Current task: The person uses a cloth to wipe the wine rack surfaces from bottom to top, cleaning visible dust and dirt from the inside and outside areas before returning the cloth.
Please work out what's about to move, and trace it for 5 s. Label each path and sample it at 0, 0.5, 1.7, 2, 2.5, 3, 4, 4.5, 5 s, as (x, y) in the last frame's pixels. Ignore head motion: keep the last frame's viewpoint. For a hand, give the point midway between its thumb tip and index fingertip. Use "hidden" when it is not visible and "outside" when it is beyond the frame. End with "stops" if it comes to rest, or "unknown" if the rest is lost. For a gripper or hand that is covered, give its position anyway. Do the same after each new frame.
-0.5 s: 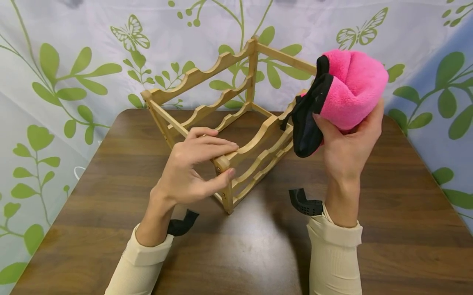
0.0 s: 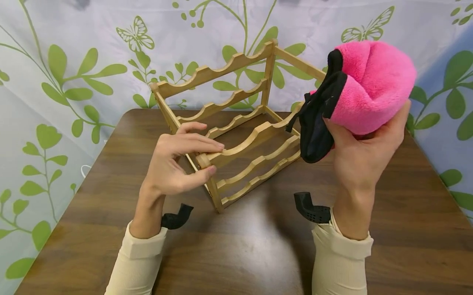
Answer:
pink cloth with black trim: (360, 94) (377, 92) (351, 95) (325, 95) (189, 144) (189, 136) (197, 137) (214, 137) (274, 127)
left hand: (220, 158) (198, 148) (168, 122) (170, 117) (170, 112) (165, 112) (165, 117) (165, 115) (163, 114)
right hand: (353, 94) (368, 91) (343, 95) (315, 103) (204, 149) (194, 148) (209, 145) (228, 145) (288, 126)

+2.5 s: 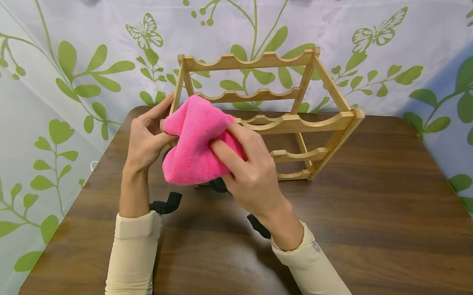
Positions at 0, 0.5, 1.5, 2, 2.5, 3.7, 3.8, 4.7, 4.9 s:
pink cloth with black trim: (201, 143) (200, 135) (208, 135) (225, 136) (286, 128) (279, 131) (281, 131) (307, 132) (311, 133)
right hand: (216, 148) (205, 147) (220, 144) (239, 144) (300, 127) (285, 126) (286, 125) (317, 124) (323, 124)

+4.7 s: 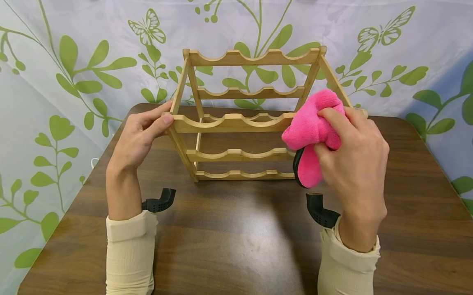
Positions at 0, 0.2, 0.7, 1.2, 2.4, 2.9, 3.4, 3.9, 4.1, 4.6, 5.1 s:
pink cloth with black trim: (313, 131) (317, 132) (366, 118) (332, 126) (224, 131) (222, 128) (247, 128) (258, 130) (266, 130) (285, 130) (304, 131)
right hand: (324, 123) (330, 123) (383, 107) (346, 120) (231, 135) (233, 131) (259, 131) (270, 131) (277, 129) (299, 127) (321, 128)

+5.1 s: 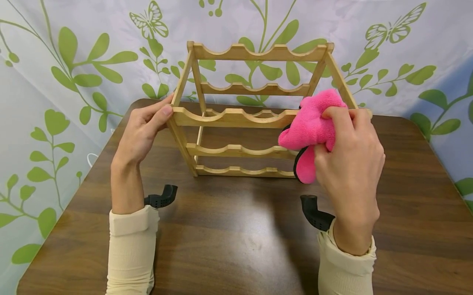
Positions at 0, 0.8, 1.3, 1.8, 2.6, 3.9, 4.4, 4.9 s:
pink cloth with black trim: (313, 129) (272, 123) (199, 126) (190, 118) (202, 118) (229, 131) (245, 132) (265, 129)
right hand: (331, 126) (286, 121) (207, 132) (181, 127) (204, 122) (239, 130) (254, 130) (271, 128)

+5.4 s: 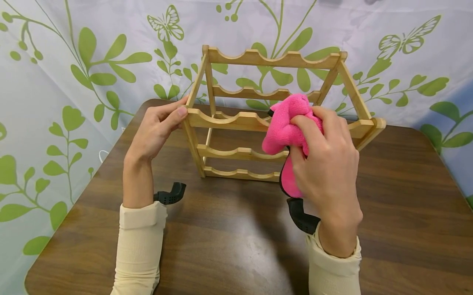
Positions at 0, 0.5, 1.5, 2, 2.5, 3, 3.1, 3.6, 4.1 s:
pink cloth with black trim: (292, 135) (309, 136) (325, 137) (346, 138) (273, 143) (207, 147) (206, 145) (202, 143) (198, 152)
right hand: (298, 128) (320, 129) (340, 132) (365, 132) unknown

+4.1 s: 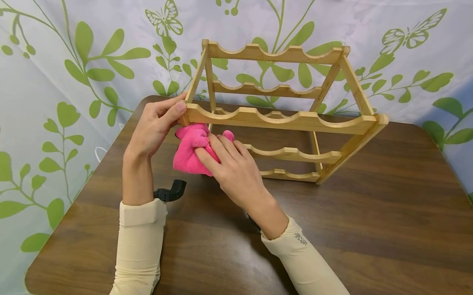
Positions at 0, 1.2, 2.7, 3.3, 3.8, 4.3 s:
pink cloth with black trim: (198, 149) (219, 151) (248, 152) (258, 155) (259, 150) (267, 151)
right hand: (207, 151) (236, 152) (268, 156) (268, 165) (259, 154) (271, 156)

